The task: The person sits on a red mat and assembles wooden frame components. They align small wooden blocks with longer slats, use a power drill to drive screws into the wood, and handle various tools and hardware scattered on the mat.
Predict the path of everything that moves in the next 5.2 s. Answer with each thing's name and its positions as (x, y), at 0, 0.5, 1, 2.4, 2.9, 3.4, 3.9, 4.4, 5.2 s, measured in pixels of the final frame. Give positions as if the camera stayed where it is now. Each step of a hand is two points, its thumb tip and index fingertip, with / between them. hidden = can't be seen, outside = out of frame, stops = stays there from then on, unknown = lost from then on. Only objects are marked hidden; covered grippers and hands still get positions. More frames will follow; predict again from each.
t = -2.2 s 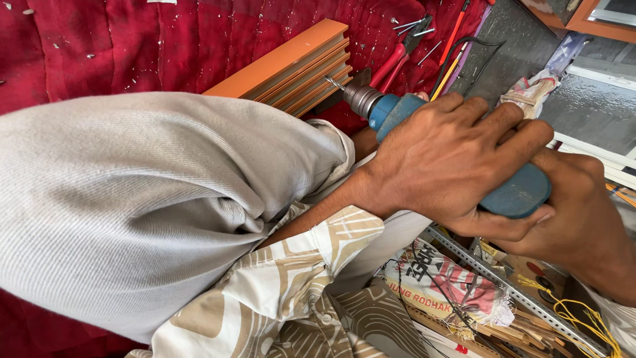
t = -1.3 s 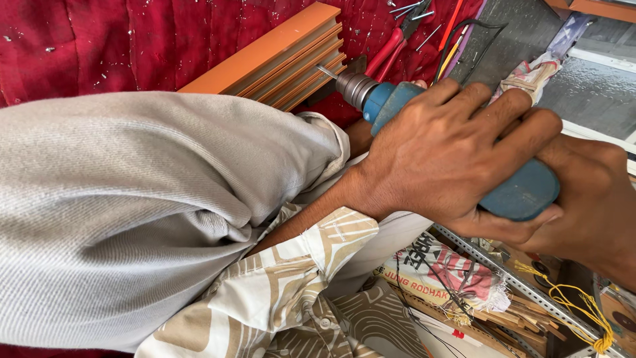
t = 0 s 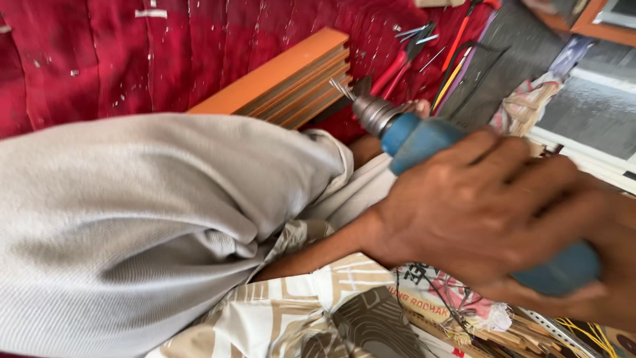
blue power drill: (467, 179) (444, 158) (439, 130) (490, 306) (485, 269) (466, 230) (444, 262) (430, 210) (422, 200)
short orange frame slat: (270, 76) (270, 76) (218, 70) (199, 50) (199, 50) (260, 62) (256, 77) (242, 106) (242, 106)
bundle of short orange slats: (300, 97) (300, 97) (300, 97) (287, 78) (278, 93) (285, 121) stops
left hand: (579, 267)/(575, 190) (555, 249)/(535, 165) (541, 239)/(562, 143) (262, 82)/(248, 60) (257, 120)/(227, 75) (230, 77)/(216, 71) (234, 84)/(216, 76) (473, 291)/(507, 205) (462, 283)/(494, 199)
right hand: (491, 254)/(514, 204) (475, 248)/(506, 190) (479, 222)/(504, 166) (472, 336)/(525, 300) (471, 306)/(519, 260) (458, 273)/(498, 216) (437, 306)/(477, 244) (429, 264)/(456, 196) (430, 262)/(456, 191)

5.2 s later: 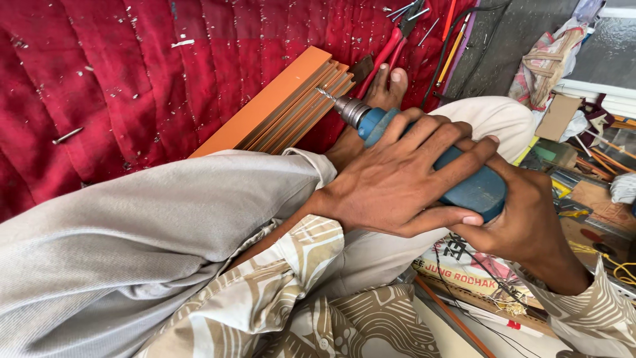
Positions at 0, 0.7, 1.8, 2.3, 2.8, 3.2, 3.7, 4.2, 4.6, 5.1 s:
blue power drill: (429, 159) (433, 155) (439, 137) (446, 135) (447, 134) (446, 134) (446, 130) (440, 125) (471, 148) (452, 138)
left hand: (472, 223)/(490, 144) (480, 218)/(496, 139) (502, 204)/(488, 107) (512, 200)/(492, 103) (513, 198)/(493, 94) (511, 196)/(490, 87) (514, 196)/(494, 84) (505, 196)/(484, 82) (533, 233)/(528, 118) (517, 215)/(513, 112)
right hand: (447, 216)/(461, 147) (454, 212)/(467, 141) (456, 199)/(473, 129) (471, 194)/(480, 127) (468, 196)/(477, 125) (464, 188)/(476, 118) (466, 190)/(478, 110) (482, 182)/(483, 109) (501, 208)/(524, 133) (491, 191)/(510, 112)

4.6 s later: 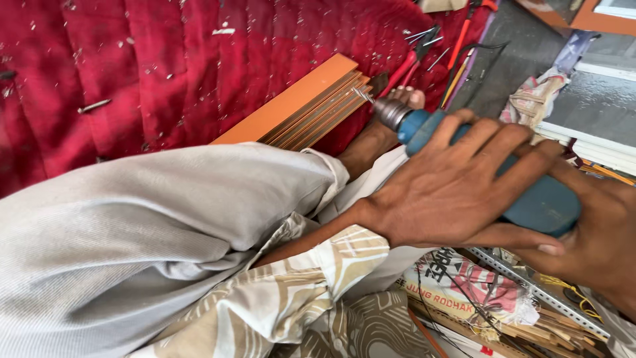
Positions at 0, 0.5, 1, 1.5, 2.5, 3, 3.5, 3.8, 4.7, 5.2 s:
blue power drill: (482, 167) (464, 157) (440, 151) (442, 154) (445, 142) (444, 144) (461, 125) (462, 122) (449, 145) (449, 144)
left hand: (543, 250)/(546, 143) (528, 232)/(530, 136) (542, 245)/(537, 164) (542, 242)/(532, 156) (534, 208)/(537, 149) (537, 205)/(538, 145) (563, 182)/(551, 105) (571, 176)/(561, 93) (546, 208)/(534, 139) (547, 208)/(535, 143)
right hand: (502, 228)/(529, 159) (493, 212)/(516, 139) (475, 216)/(497, 180) (479, 207)/(498, 179) (483, 204)/(504, 182) (479, 205)/(500, 178) (502, 182)/(521, 138) (505, 182)/(524, 143) (488, 205)/(505, 172) (480, 204)/(514, 169)

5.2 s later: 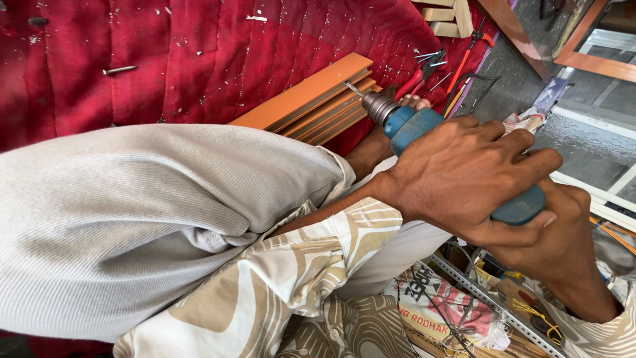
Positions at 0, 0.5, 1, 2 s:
blue power drill: (453, 157) (446, 156) (435, 157) (426, 163)
left hand: (548, 221)/(540, 160) (536, 219)/(535, 153) (519, 217)/(502, 163) (300, 116)/(298, 114)
right hand: (475, 219)/(509, 188) (476, 218)/(497, 187) (458, 216)/(477, 181) (441, 214)/(448, 132)

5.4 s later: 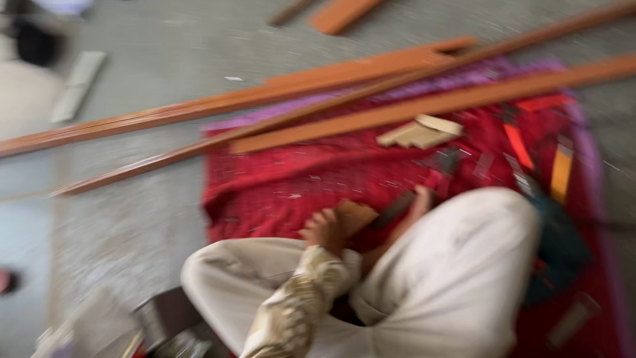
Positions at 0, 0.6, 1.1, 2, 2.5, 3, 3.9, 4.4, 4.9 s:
teal-green power drill: hidden outside outside outside outside (486, 338) (450, 293) (418, 255) (404, 239)
left hand: (342, 227)/(327, 217) (330, 223)/(324, 204) (396, 167)/(400, 162) (384, 246)/(393, 242) (400, 252)/(411, 253) (383, 234)/(393, 236) (372, 224)/(394, 221) (387, 224)/(393, 214) (384, 220)/(405, 214)
right hand: (551, 336)/(581, 318) outside outside outside outside/(501, 339) outside/(480, 329) (434, 330)/(463, 268) (400, 275)/(426, 238) (389, 268)/(404, 219)

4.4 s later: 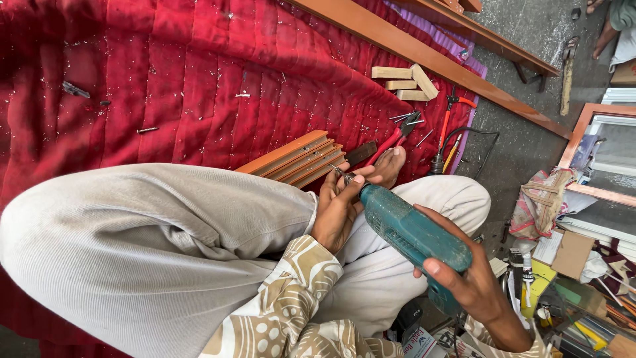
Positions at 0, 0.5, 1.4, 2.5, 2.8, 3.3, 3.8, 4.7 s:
teal-green power drill: (412, 231) (413, 215) (403, 207) (403, 285) (358, 285) (393, 297) (387, 297) (396, 293)
left hand: (357, 177)/(351, 162) (355, 173)/(368, 168) (346, 169)/(385, 157) (333, 178)/(343, 186) (407, 121)/(401, 120) (394, 107)/(400, 102) (402, 82)/(408, 80) (317, 107)/(319, 95)
right hand: (428, 262)/(417, 213) (417, 254)/(417, 193) (411, 245)/(397, 177) (438, 307)/(400, 279) (401, 302)/(368, 274) (419, 311)/(365, 276) (430, 309)/(375, 282) (439, 306)/(382, 280)

